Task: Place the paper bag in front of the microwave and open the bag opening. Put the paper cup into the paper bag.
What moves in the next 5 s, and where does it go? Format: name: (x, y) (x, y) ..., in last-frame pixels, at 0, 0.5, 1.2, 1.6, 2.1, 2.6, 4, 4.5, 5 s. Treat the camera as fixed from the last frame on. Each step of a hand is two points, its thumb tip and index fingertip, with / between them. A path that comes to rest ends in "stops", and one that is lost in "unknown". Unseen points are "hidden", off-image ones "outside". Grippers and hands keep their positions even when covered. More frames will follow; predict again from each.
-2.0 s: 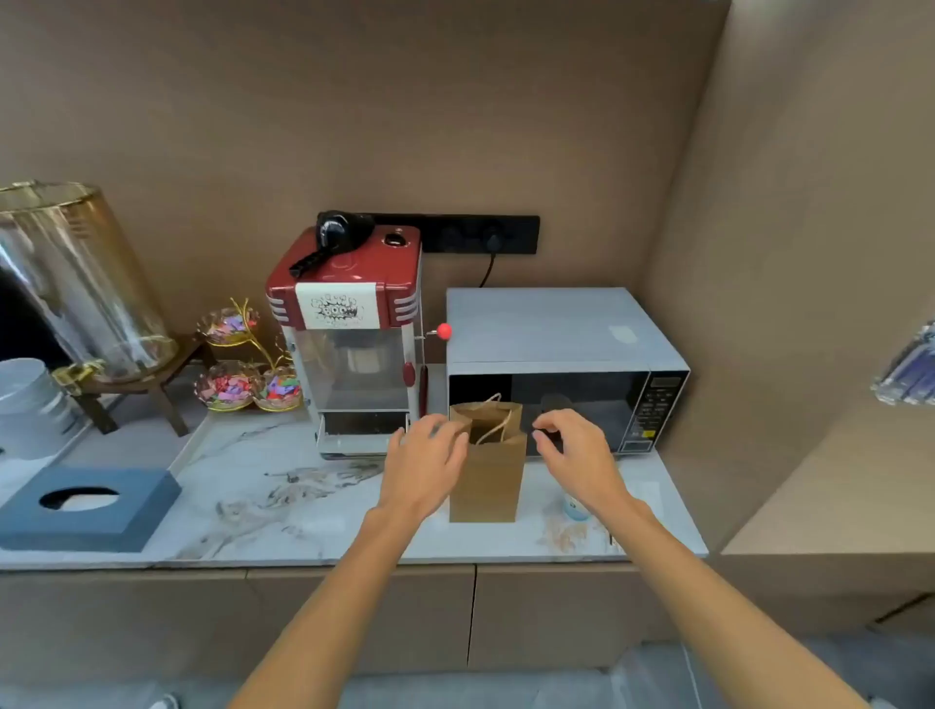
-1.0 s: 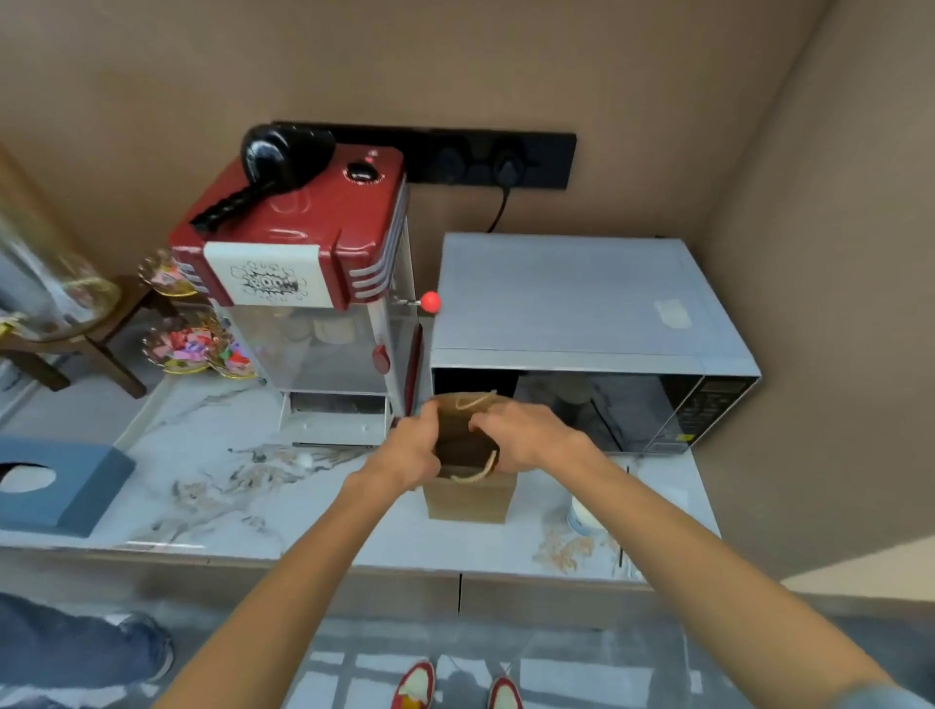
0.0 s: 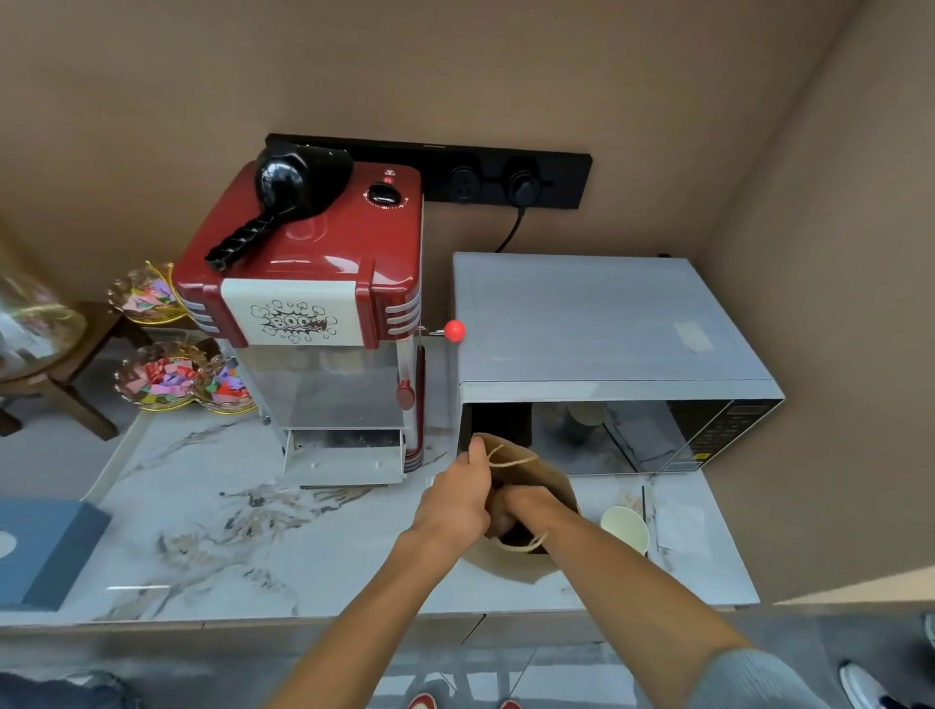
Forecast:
brown paper bag: (519, 512) (526, 519) (526, 510) (534, 506) (540, 506) (548, 515) (550, 500) (558, 498) (565, 499)
blue and white paper cup: (624, 531) (624, 531) (624, 531) (613, 533) (644, 450) (531, 506) hidden (539, 510) (539, 510)
left hand: (477, 515)/(485, 442) (466, 530)/(505, 449) (472, 523)/(496, 449) (485, 524)/(504, 446) (495, 526)/(513, 445) (508, 530)/(531, 453) (509, 512)/(519, 442) (508, 524)/(522, 443) (523, 539)/(538, 453)
right hand: (498, 524)/(498, 534) (506, 555)/(502, 522) (620, 470)/(612, 443) (616, 569)/(609, 508) (658, 489)/(653, 423) (535, 518)/(531, 474) (522, 529)/(514, 469) (668, 463)/(653, 466) (645, 518)/(648, 521)

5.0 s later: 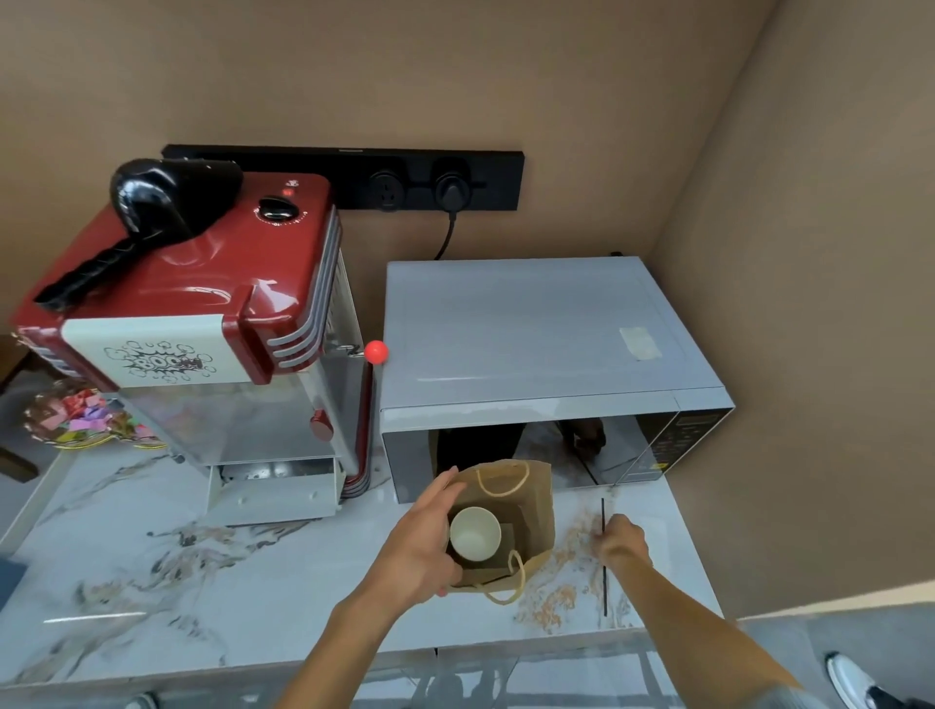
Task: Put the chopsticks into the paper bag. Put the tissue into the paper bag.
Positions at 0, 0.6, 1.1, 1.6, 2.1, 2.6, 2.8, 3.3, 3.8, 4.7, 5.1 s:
brown paper bag: (501, 529) (498, 534) (491, 538) (490, 539) (496, 550) (497, 561) (502, 554) (511, 545) (512, 543) (508, 551) (520, 543)
white folded tissue: (654, 542) (654, 542) (654, 542) (654, 542) (654, 542) (654, 542) (654, 542) (654, 542) (642, 531) (490, 532) (517, 513)
left hand: (450, 579)/(471, 480) (456, 569)/(471, 480) (466, 574)/(469, 475) (467, 576)/(469, 475) (467, 581)/(472, 475) (467, 591)/(472, 484) (470, 595)/(473, 488) (474, 588)/(475, 486) (477, 581)/(474, 483) (487, 579)/(479, 472) (495, 575)/(472, 470)
right hand: (601, 535)/(606, 538) (606, 521)/(596, 515) (531, 497)/(518, 507) (490, 558)/(510, 565) (480, 572)/(480, 565) (480, 585)/(467, 565) (530, 495)/(530, 495) (640, 531)/(672, 544) (640, 540)/(651, 533) (498, 529)/(476, 509) (516, 497)/(519, 493)

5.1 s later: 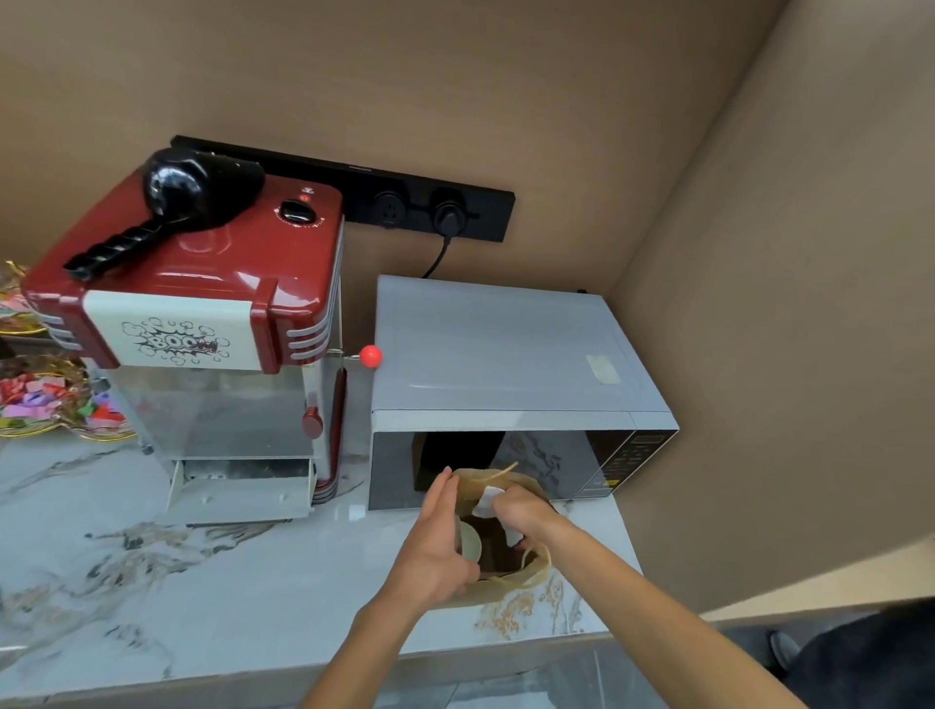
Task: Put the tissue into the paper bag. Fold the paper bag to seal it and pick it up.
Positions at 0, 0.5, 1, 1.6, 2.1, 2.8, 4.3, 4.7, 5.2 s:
brown paper bag: (498, 541) (508, 535) (511, 536) (507, 530) (494, 539) (495, 563) (484, 568) stops
white folded tissue: (497, 513) (505, 551) (507, 545) (510, 538) (510, 538) hidden hidden hidden hidden
left hand: (473, 571)/(454, 473) (470, 576)/(460, 475) (472, 569)/(468, 468) (465, 562)/(444, 476) (458, 574)/(455, 532) (438, 537)/(466, 545) (461, 538)/(464, 552) (447, 543)/(455, 556) (448, 549)/(464, 549)
right hand: (491, 502)/(491, 500) (484, 526)/(487, 523) (475, 535)/(477, 526) (612, 561)/(577, 522) (520, 579)/(516, 561) (538, 557)/(526, 556) (515, 539)/(512, 554) (510, 547)/(503, 548) (513, 554)/(491, 548)

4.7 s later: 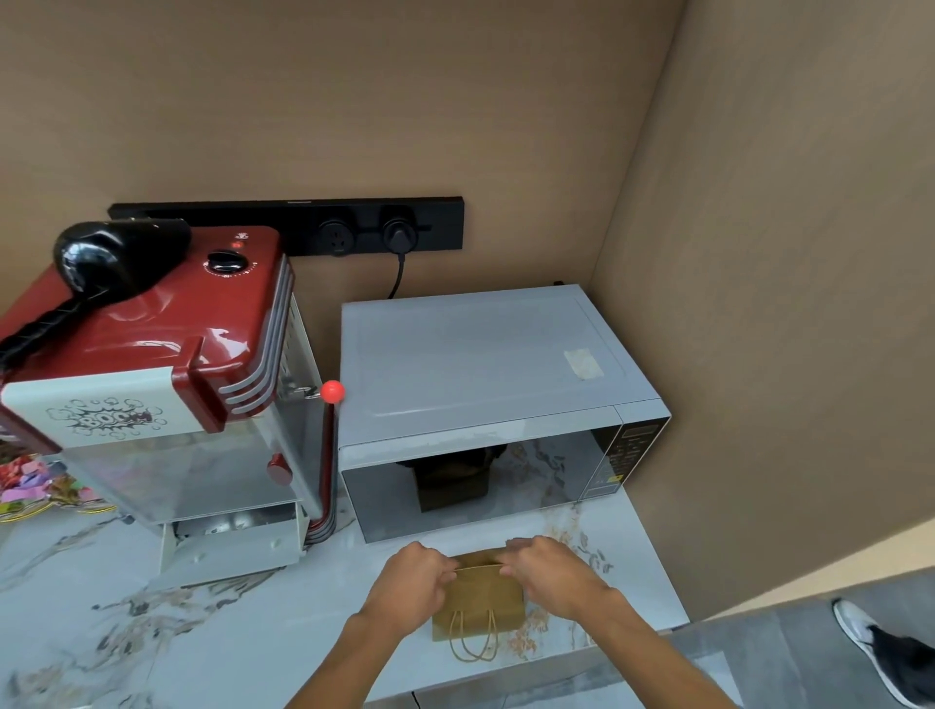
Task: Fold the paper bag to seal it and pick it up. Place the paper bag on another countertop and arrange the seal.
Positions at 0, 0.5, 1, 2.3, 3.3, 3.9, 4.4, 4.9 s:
brown paper bag: (479, 596) (476, 599) (473, 600) (471, 602) (559, 568) outside outside outside
left hand: (441, 571)/(451, 582) (443, 577)/(461, 573) (443, 586)/(459, 573) (449, 596)/(454, 580) (537, 505)/(537, 520) (930, 701)/(902, 701) outside outside
right hand: (507, 566)/(502, 567) (512, 573)/(490, 568) (507, 578)/(491, 571) (489, 607)/(485, 573) (604, 529)/(617, 566) outside outside outside

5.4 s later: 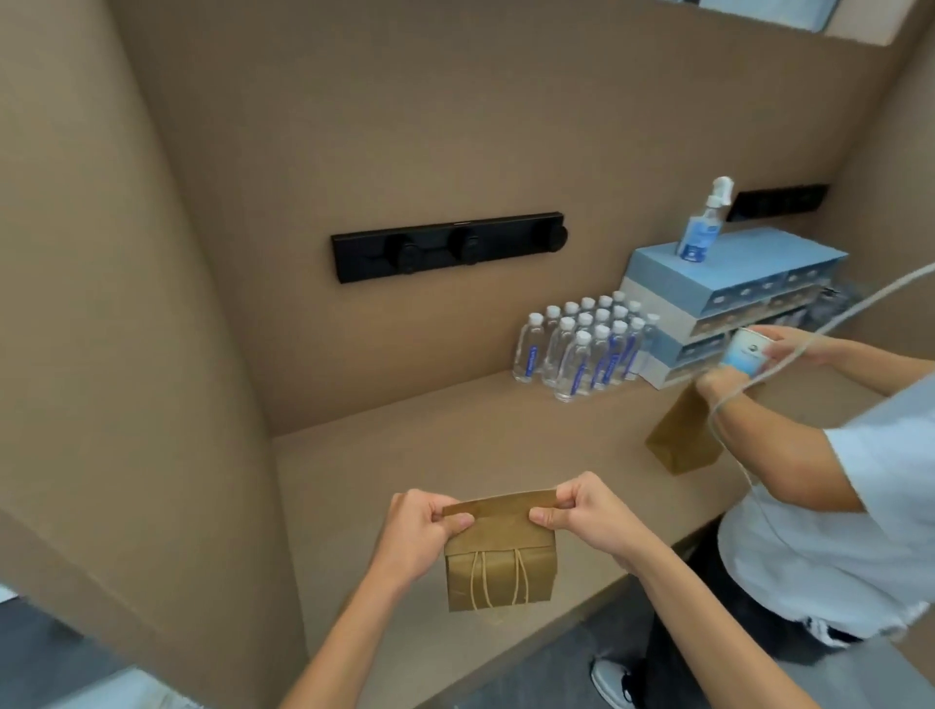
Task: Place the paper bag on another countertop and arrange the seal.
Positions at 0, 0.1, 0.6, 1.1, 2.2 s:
brown paper bag: (500, 551) (485, 539) (470, 504) (467, 511) (463, 513)
left hand: (470, 518)/(474, 536) (454, 512)/(459, 522) (435, 503)/(439, 500) (424, 516)/(436, 517) (425, 517)/(438, 510)
right hand: (529, 514)/(538, 534) (513, 505)/(519, 520) (487, 482)/(507, 485) (485, 485)/(490, 487) (479, 480)/(467, 486)

